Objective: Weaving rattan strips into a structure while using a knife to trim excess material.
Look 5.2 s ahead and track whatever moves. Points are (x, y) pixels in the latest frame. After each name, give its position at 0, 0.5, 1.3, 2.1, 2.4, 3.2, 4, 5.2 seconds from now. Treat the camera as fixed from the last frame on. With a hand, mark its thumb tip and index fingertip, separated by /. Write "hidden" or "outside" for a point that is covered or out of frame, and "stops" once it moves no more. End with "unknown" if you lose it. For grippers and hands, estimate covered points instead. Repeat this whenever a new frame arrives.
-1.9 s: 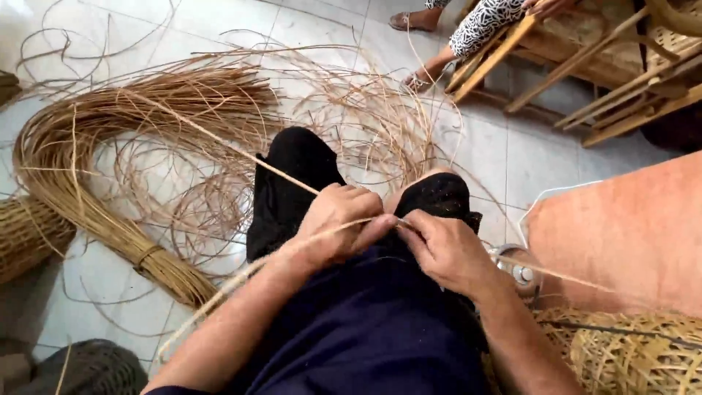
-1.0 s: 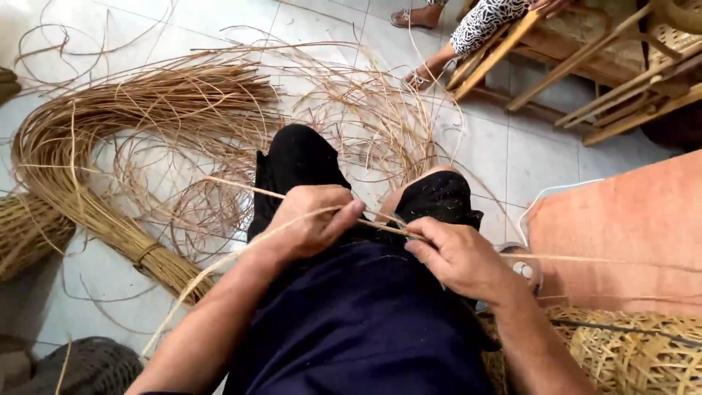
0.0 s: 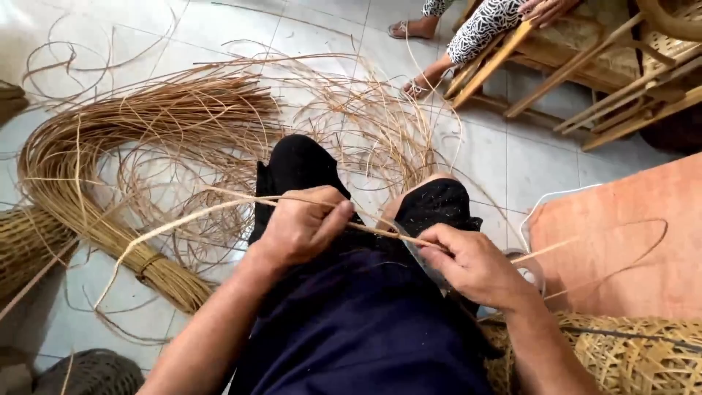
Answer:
long thin rattan strip: (378, 232) (395, 224) (380, 224) (377, 230) (386, 224) (379, 223) (397, 207) (396, 198)
left hand: (348, 208)/(342, 223) (406, 228)/(390, 240) (395, 236)/(371, 215) (342, 190)/(334, 204) (384, 218)/(363, 210) (341, 190)/(324, 203) (410, 210)/(394, 218) (405, 212)/(383, 204)
right hand: (427, 253)/(419, 253) (406, 247)/(402, 251) (408, 241)/(404, 248) (426, 254)/(421, 261) (405, 237)/(403, 244) (439, 240)/(430, 251) (408, 227)/(399, 242) (415, 226)/(405, 222)

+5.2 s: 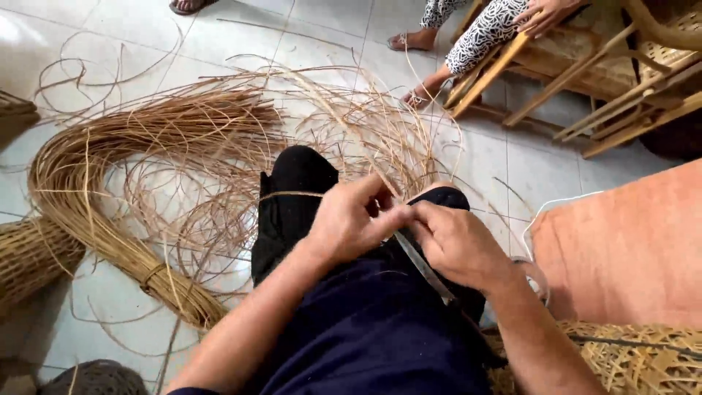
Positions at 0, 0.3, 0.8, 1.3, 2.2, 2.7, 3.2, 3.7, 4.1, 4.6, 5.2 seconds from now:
long thin rattan strip: (397, 201) (401, 210) (364, 212) (395, 184) (411, 189) (427, 201) (393, 224) (411, 246) (391, 243) (383, 240) (387, 226)
left hand: (406, 214)/(383, 207) (402, 212)/(380, 223) (317, 183)/(307, 187) (345, 189)/(326, 183) (374, 179)/(390, 155) (437, 217)/(441, 200) (385, 185)/(399, 193) (400, 237)/(393, 240) (363, 223)/(369, 246) (377, 214)/(360, 221) (397, 217)/(388, 236)
right hand: (416, 228)/(406, 225) (404, 226)/(396, 233) (420, 220)/(412, 235) (429, 219)/(423, 223) (449, 204)/(429, 216) (442, 217)/(427, 232) (429, 228)/(413, 236) (430, 247)/(416, 264) (448, 241)/(437, 259) (414, 265)/(409, 245) (400, 240)/(403, 245)

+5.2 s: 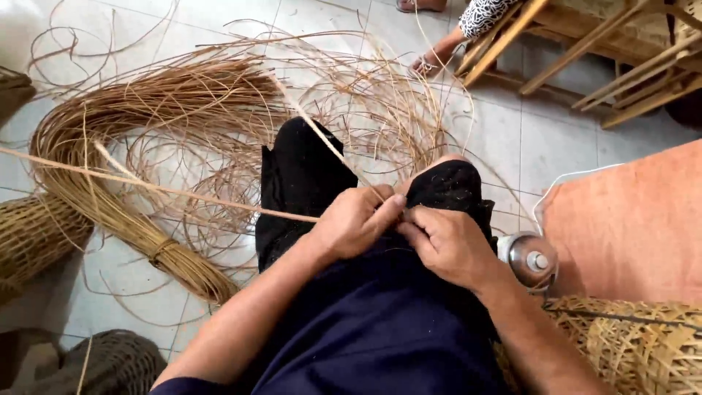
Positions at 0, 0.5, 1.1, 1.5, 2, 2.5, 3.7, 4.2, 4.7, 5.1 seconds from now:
long thin rattan strip: (389, 211) (366, 220) (377, 214) (380, 211) (373, 221) (358, 228) (377, 226) (372, 221) (374, 216) (369, 227)
left hand: (399, 201)/(390, 221) (318, 188)/(314, 213) (359, 195)/(340, 203) (408, 233)/(380, 208) (347, 216)/(325, 232) (329, 213)/(300, 220) (369, 213)/(348, 230) (349, 207)/(324, 223) (399, 219)/(377, 234) (335, 212)/(314, 238)
right hand: (403, 225)/(406, 230) (460, 222)/(453, 237) (412, 243)/(433, 180) (404, 230)/(414, 229) (426, 224)/(425, 234) (408, 244)/(415, 221) (396, 233)/(411, 243) (424, 234)/(428, 239) (396, 232)/(404, 237) (416, 234)/(414, 240)

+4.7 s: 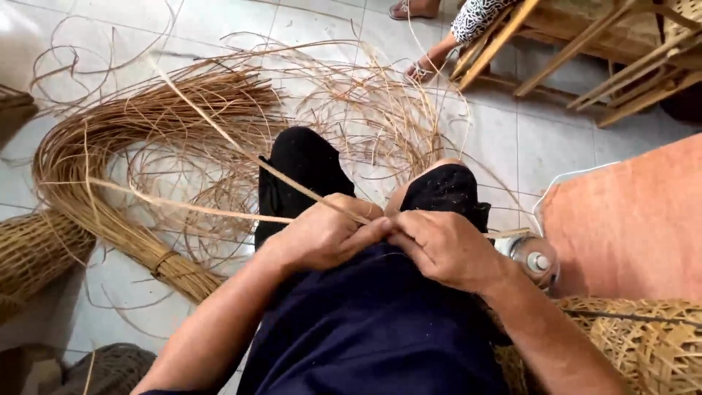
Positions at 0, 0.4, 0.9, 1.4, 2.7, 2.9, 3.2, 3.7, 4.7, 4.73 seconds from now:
long thin rattan strip: (367, 221) (363, 231) (347, 219) (370, 209) (366, 206) (364, 222) (346, 220) (373, 225) (365, 223) (360, 221)
left hand: (392, 223)/(371, 238) (329, 217)/(309, 244) (298, 201)/(286, 224) (392, 216)/(376, 235) (381, 212)/(368, 227) (346, 196)/(340, 221) (264, 178)/(279, 203) (383, 238)/(361, 219) (349, 206)/(352, 209) (333, 201)/(335, 206)
right hand: (391, 236)/(399, 240) (410, 236)/(409, 242) (439, 240)/(423, 221) (389, 230)/(399, 234) (384, 230)/(393, 237) (403, 230)/(400, 235) (445, 241)/(438, 247) (392, 235)/(397, 243) (390, 230)/(384, 233) (397, 229)/(390, 233)

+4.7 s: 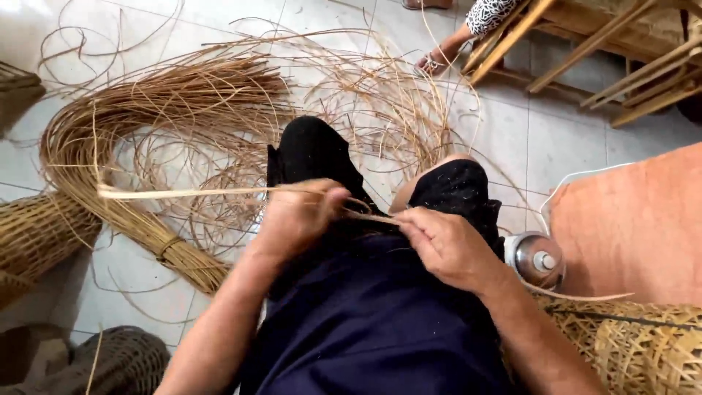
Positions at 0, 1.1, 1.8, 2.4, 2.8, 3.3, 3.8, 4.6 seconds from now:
long thin rattan strip: (367, 217) (366, 220) (360, 193) (353, 200) (337, 209) (207, 141) (265, 147) (332, 142)
left hand: (341, 197)/(342, 202) (345, 200)/(346, 212) (95, 141)/(138, 156) (376, 288)/(389, 230) (372, 213)/(385, 216) (109, 201)/(95, 181) (72, 189)/(82, 183) (135, 214)/(146, 211)
right hand: (405, 227)/(398, 231) (411, 233)/(408, 246) (448, 234)/(434, 233) (399, 224)/(387, 216) (377, 240)/(369, 194) (487, 239)/(506, 205) (511, 158)/(508, 161) unknown

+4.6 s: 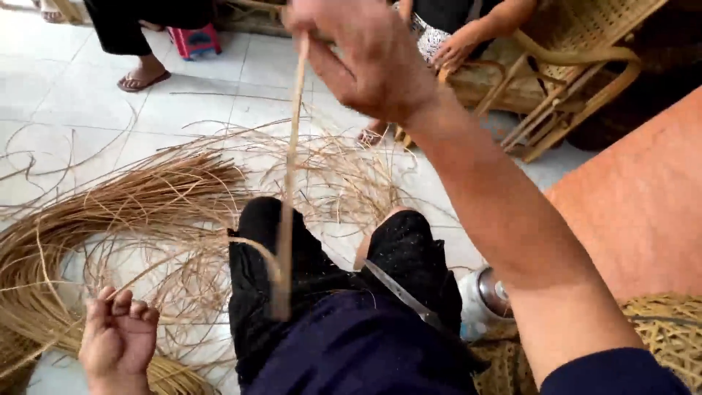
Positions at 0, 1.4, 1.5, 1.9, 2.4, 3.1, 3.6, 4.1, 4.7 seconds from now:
long thin rattan strip: (287, 197) (317, 251) (339, 227) (340, 247) (274, 251) (310, 82) (321, 200) (347, 223) (320, 246)
left hand: (92, 299)/(104, 292) (260, 299)/(260, 252) (301, 294)/(300, 252) (308, 313)/(316, 298) (182, 318)/(182, 301) (206, 210)/(220, 194) (313, 257)/(327, 238) (322, 252)/(321, 243) (313, 254)/(302, 264)

